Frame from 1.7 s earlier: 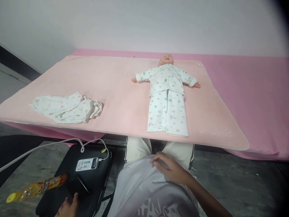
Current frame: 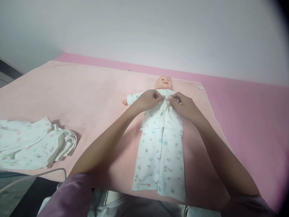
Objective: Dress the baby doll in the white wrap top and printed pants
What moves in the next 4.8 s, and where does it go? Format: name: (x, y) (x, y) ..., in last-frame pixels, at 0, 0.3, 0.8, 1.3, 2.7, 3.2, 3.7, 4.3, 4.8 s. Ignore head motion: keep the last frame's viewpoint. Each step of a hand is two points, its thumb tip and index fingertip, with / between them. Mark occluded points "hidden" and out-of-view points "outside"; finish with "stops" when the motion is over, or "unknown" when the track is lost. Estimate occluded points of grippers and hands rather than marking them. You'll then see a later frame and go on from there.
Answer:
white pants with blue-green print: (160, 160) (160, 160) (160, 160) (160, 160) (160, 160) (160, 160) (163, 151) (162, 166) (162, 180)
white top with blue-green print: (163, 113) (162, 114) (163, 114) (162, 112) (163, 109) (164, 101) (162, 104) stops
left hand: (166, 99)/(158, 104) (166, 99)/(155, 101) (166, 98)/(153, 99) (167, 98)/(155, 100) (166, 91)/(163, 93) (150, 113)/(147, 116) (157, 110)/(154, 98) (158, 139)/(152, 128) (154, 181)/(146, 157)
right hand: (169, 99)/(170, 103) (164, 97)/(168, 102) (167, 98)/(168, 101) (170, 97)/(167, 102) (175, 91)/(171, 95) (182, 117)/(187, 124) (183, 114)/(185, 105) (173, 147)/(181, 136) (171, 177)/(176, 150)

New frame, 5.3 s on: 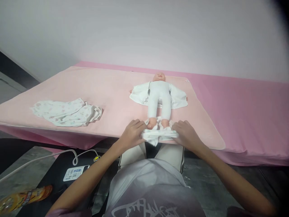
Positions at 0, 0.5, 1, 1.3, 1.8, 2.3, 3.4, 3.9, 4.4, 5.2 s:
white pants with blue-green print: (159, 134) (176, 121) (191, 90) (189, 98) (185, 99) (187, 94) (143, 79) (103, 87) (84, 93) (84, 93)
white top with blue-green print: (159, 95) (159, 95) (159, 95) (159, 95) (159, 95) (159, 95) (159, 95) (159, 95) (159, 95) (154, 98)
left hand: (149, 136)/(146, 134) (169, 87)/(164, 91) (186, 56)/(167, 66) (185, 68)/(170, 73) (173, 66)/(161, 66) outside/(183, 39) (132, 23)/(129, 18) unknown
right hand: (171, 135)/(173, 135) (204, 86)/(204, 95) (216, 54)/(220, 40) (217, 92)/(209, 73) (253, 70)/(206, 70) (203, 61)/(204, 57) (153, 107)/(150, 103) (122, 90)/(125, 89) (140, 92)/(140, 90) (147, 91)/(149, 86)

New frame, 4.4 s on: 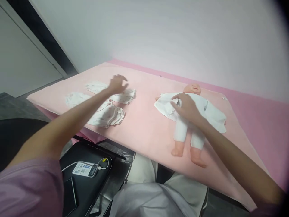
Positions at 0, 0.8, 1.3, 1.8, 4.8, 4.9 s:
baby doll: (192, 110) (189, 109) (196, 109) (191, 108) outside outside
white top with blue-green print: (190, 112) (180, 109) (178, 110) (188, 113) (192, 113) (189, 111)
left hand: (135, 84)/(132, 83) (171, 97)/(173, 95) (167, 89)/(168, 85) (208, 106)/(208, 100) (185, 108)/(180, 104) (168, 104)/(161, 102)
right hand: (172, 103)/(172, 101) (175, 101)/(178, 95) (190, 95)/(191, 89) (208, 108)/(209, 104) (280, 144)/(280, 142) (249, 137)/(247, 139)

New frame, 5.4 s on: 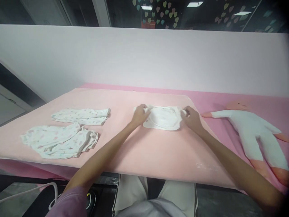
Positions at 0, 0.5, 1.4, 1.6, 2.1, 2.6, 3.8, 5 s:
white top with blue-green print: (163, 118) (160, 119) (171, 98) (175, 109) (177, 111) (175, 129) (181, 124) (81, 109)
left hand: (149, 111)/(147, 112) (151, 110)/(148, 106) (167, 76)/(159, 78) (174, 82)/(164, 82) (186, 71)/(165, 81) unknown
right hand: (180, 113)/(182, 115) (172, 110)/(174, 109) (186, 79)/(195, 84) (189, 81)/(191, 89) (204, 83)/(197, 95) (207, 116)/(185, 84) (195, 146)/(169, 123) (88, 101)/(99, 102)

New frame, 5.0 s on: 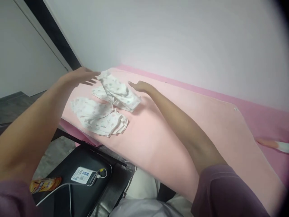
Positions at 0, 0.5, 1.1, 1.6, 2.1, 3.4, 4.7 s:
white top with blue-green print: (118, 90) (109, 93) stops
white wrap top with pink print: (94, 113) (98, 115) (93, 116) hidden outside (194, 133) (196, 127)
right hand: (127, 84)/(135, 87) (108, 119)/(109, 114) (148, 140)/(147, 138) unknown

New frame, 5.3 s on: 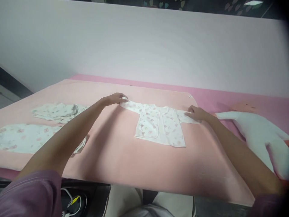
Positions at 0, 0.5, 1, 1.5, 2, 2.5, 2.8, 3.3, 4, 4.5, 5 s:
white wrap top with pink print: (160, 124) (161, 118) (160, 116) (160, 118) (161, 117) (161, 117) (160, 118) (167, 118) (165, 119) (165, 118) (163, 116)
left hand: (129, 102)/(127, 100) (129, 98)/(128, 97) (151, 133)/(149, 130) (162, 111)/(159, 111) (164, 105)/(162, 106) (164, 107)/(162, 107) (165, 107)/(161, 108) (176, 100)/(175, 105) (166, 105)/(167, 103) (167, 104)/(166, 103) (160, 109)/(156, 108)
right hand: (185, 114)/(190, 114) (188, 109)/(189, 109) (170, 133)/(175, 133) (165, 136)/(160, 127) (173, 138)/(165, 131) (172, 130)/(171, 130) (160, 131)/(164, 132) (196, 127)/(200, 132) (177, 133)/(170, 123) (178, 132)/(171, 127) (152, 122)/(157, 126)

